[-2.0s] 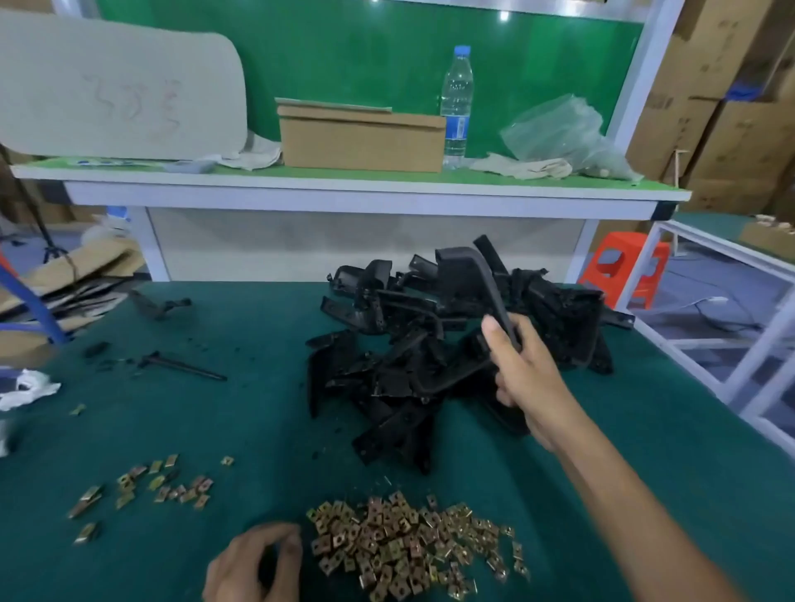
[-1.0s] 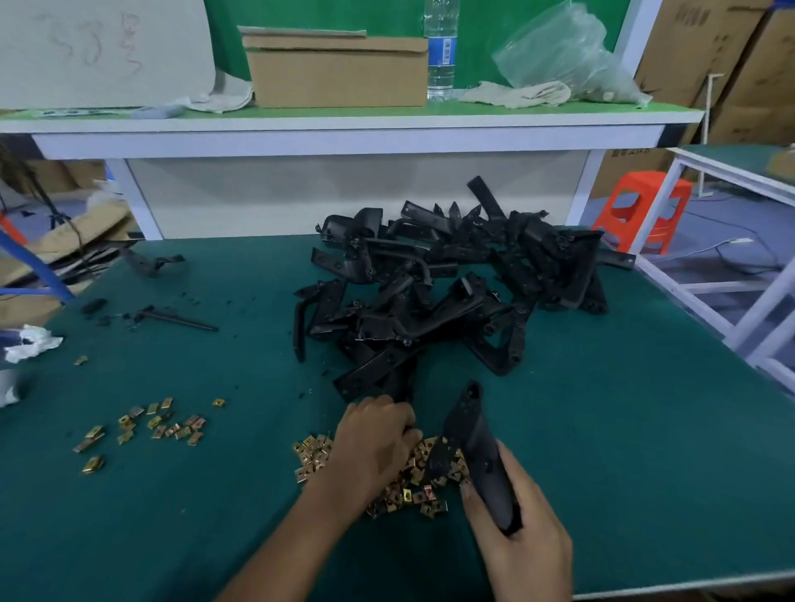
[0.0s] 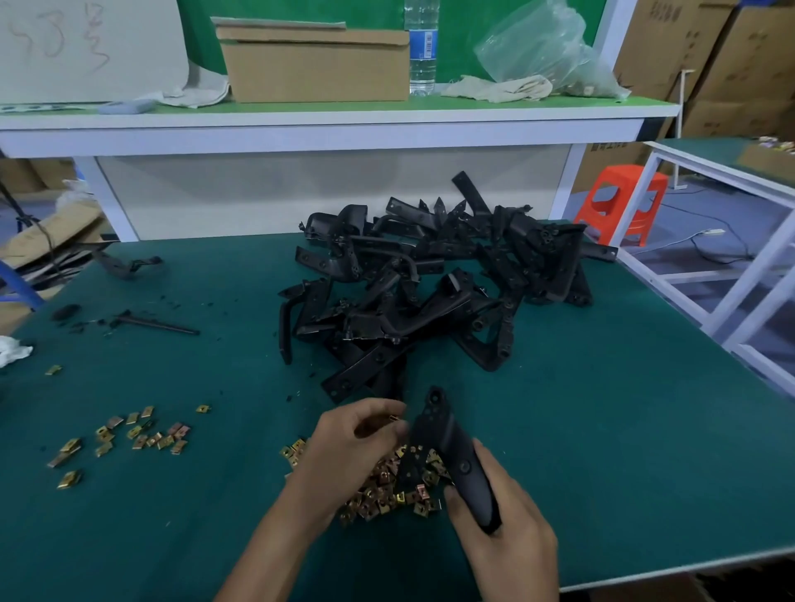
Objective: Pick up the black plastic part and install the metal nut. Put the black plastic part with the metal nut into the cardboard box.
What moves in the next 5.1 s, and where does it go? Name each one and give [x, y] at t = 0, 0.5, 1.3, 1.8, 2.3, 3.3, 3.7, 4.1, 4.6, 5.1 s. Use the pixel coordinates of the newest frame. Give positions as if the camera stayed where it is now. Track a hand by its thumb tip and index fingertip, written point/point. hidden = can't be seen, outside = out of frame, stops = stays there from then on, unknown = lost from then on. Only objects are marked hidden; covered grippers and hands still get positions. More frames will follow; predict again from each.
black plastic bracket: [456, 454] [454, 454] [453, 457] [457, 454] [456, 454] [453, 456] [451, 456] [449, 457] [457, 451] outside
brass clip nut: [394, 418] [398, 429] hidden hidden hidden hidden hidden hidden hidden outside
brass clip nut: hidden hidden hidden hidden hidden [388, 400] [400, 410] [405, 421] [569, 520] outside
left hand: [404, 419]/[411, 409] [401, 439]/[407, 424] [412, 438]/[414, 405] [368, 427]/[367, 418] [369, 427]/[370, 429] [389, 402]/[399, 389] [392, 406]/[410, 390] [403, 414]/[405, 386] [430, 406]/[435, 389] [526, 444]/[554, 461]
right hand: [438, 510]/[462, 448] [444, 500]/[470, 442] [441, 506]/[464, 443] [446, 496]/[472, 440] [445, 499]/[470, 441] [445, 500]/[467, 442] [444, 502]/[467, 442] [440, 509]/[463, 444] [446, 493]/[471, 436] outside

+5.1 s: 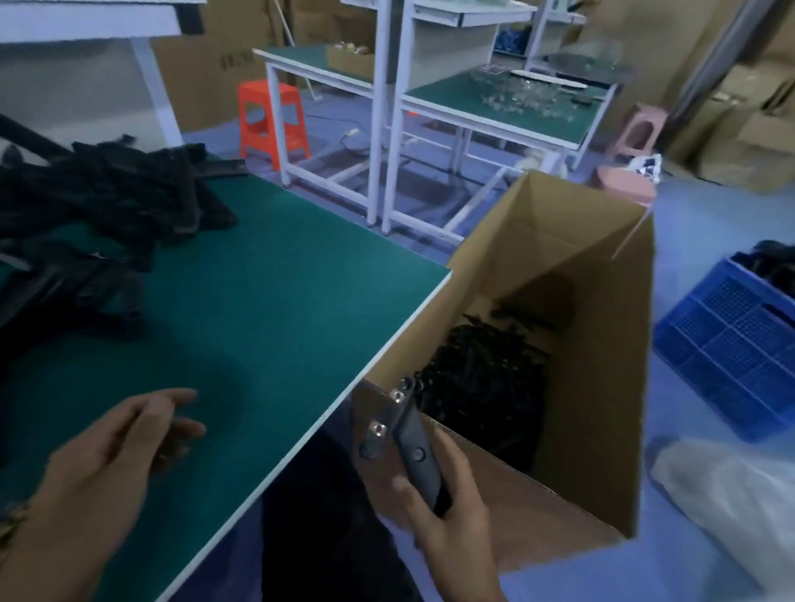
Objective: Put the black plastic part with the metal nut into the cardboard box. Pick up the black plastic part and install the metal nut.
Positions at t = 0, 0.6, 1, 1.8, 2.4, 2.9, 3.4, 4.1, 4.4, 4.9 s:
black plastic bracket: outside outside outside [174, 403] [142, 383] [69, 448] [26, 535] [22, 544] [18, 552] [31, 539]
left hand: [152, 396]/[191, 392] [23, 515]/[44, 495] outside [130, 476]/[116, 450] outside outside outside outside outside outside
right hand: [397, 482]/[433, 426] [404, 337]/[420, 310] [118, 463]/[99, 447] [118, 446]/[113, 424] [131, 432]/[130, 384] [81, 494]/[93, 427] [67, 562]/[64, 492] [29, 576]/[72, 507] [24, 584]/[68, 513] [31, 574]/[79, 506]

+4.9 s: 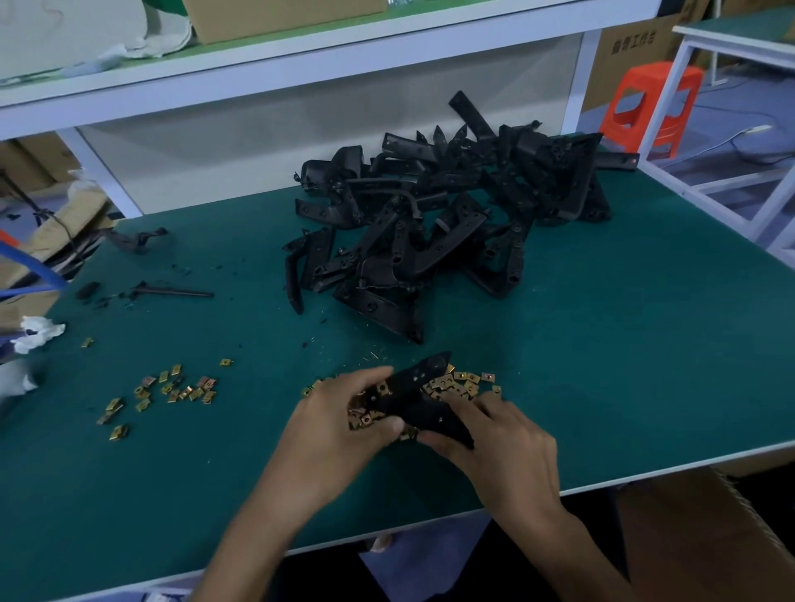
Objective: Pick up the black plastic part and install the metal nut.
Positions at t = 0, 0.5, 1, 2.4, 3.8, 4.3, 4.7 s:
black plastic bracket: [420, 405] [447, 372] [457, 366] [421, 405] [429, 399] [424, 400] [424, 403]
brass clip nut: [384, 389] [433, 340] [451, 330] hidden [400, 379] [393, 380] [389, 386]
brass clip nut: hidden hidden hidden hidden hidden [398, 328] [420, 352]
left hand: [397, 416]/[396, 371] [382, 354]/[387, 340] [396, 372]/[395, 360] [410, 344]/[420, 338] [411, 382]/[411, 373] [397, 330]/[396, 318] [418, 346]/[432, 326]
right hand: [423, 430]/[446, 402] [445, 404]/[466, 381] [458, 397]/[473, 375] [426, 427]/[447, 405] [430, 419]/[451, 395] [428, 424]/[449, 399] [428, 426]/[447, 401]

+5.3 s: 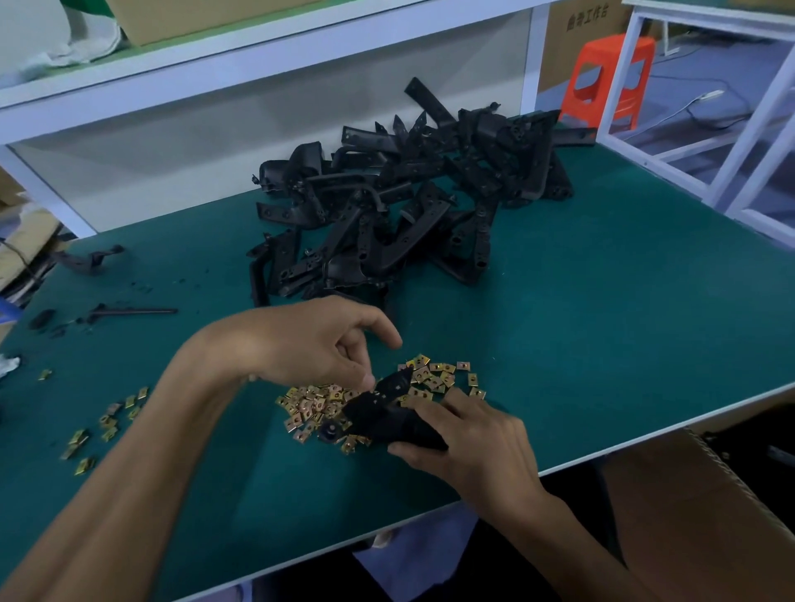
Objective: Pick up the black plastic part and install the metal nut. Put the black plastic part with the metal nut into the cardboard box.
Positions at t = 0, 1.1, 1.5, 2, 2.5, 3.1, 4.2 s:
black plastic bracket: [385, 420] [535, 464] outside hidden hidden hidden hidden
black plastic bracket: [352, 293] [352, 293] [352, 293] [352, 293] [335, 303] [476, 425] [461, 400]
brass clip nut: hidden [498, 414] outside hidden hidden hidden hidden
brass clip nut: hidden [546, 414] outside hidden hidden hidden hidden
left hand: [379, 381]/[403, 343] [538, 438]/[530, 405] [643, 555]/[666, 513] [407, 453]/[421, 433] [343, 456]/[350, 441] [396, 442]/[398, 458] [307, 397]/[309, 400]
right hand: [395, 441]/[411, 402] [529, 501]/[556, 458] outside [515, 340]/[516, 321] [343, 318]/[366, 294] [412, 450]/[405, 460] [429, 392]/[411, 384]

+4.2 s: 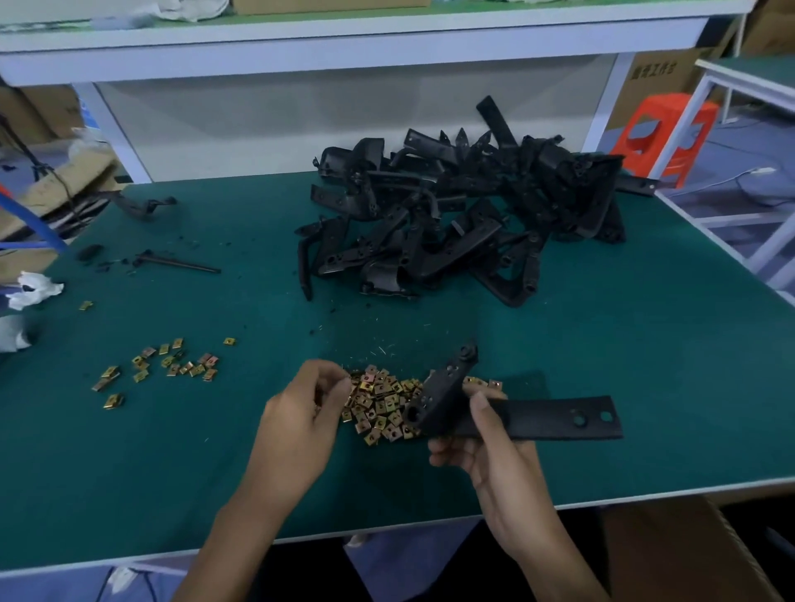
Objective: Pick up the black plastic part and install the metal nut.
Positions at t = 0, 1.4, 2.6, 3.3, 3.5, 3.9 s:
brass clip nut: hidden hidden [322, 398] [353, 359] [418, 361] [446, 364]
left hand: [345, 381]/[346, 384] [423, 408]/[433, 396] [328, 402]/[322, 407] [352, 362]/[355, 360] [414, 365]/[417, 351] [442, 365]/[446, 352]
right hand: [472, 401]/[451, 390] [461, 420]/[445, 416] [468, 410]/[448, 406] [464, 409]/[444, 404] [462, 410]/[445, 402] [460, 411]/[449, 409]

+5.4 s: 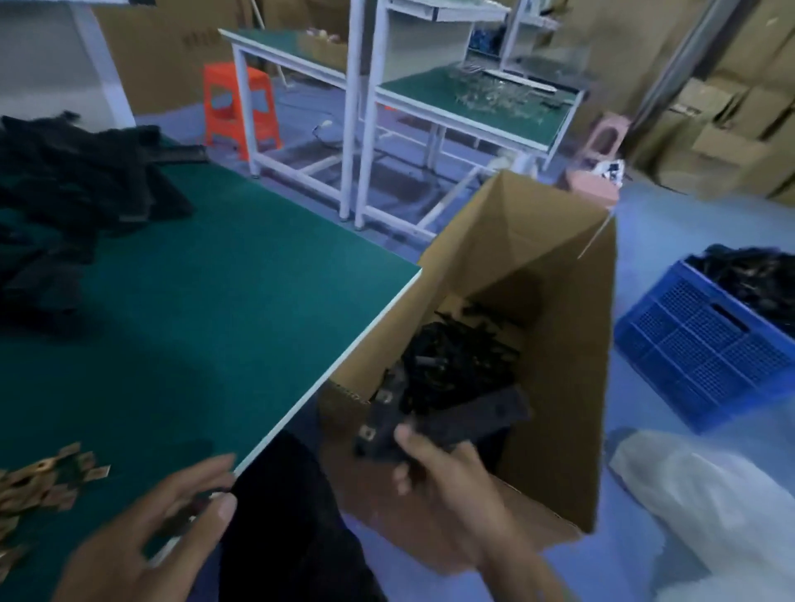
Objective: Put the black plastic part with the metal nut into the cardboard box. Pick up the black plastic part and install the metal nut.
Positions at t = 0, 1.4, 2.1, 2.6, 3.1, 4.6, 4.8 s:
black plastic bracket: hidden [171, 241] outside outside outside outside outside
left hand: [237, 505]/[233, 446] outside outside outside outside outside outside
right hand: [393, 436]/[390, 452] [121, 188]/[127, 181] outside outside outside outside outside

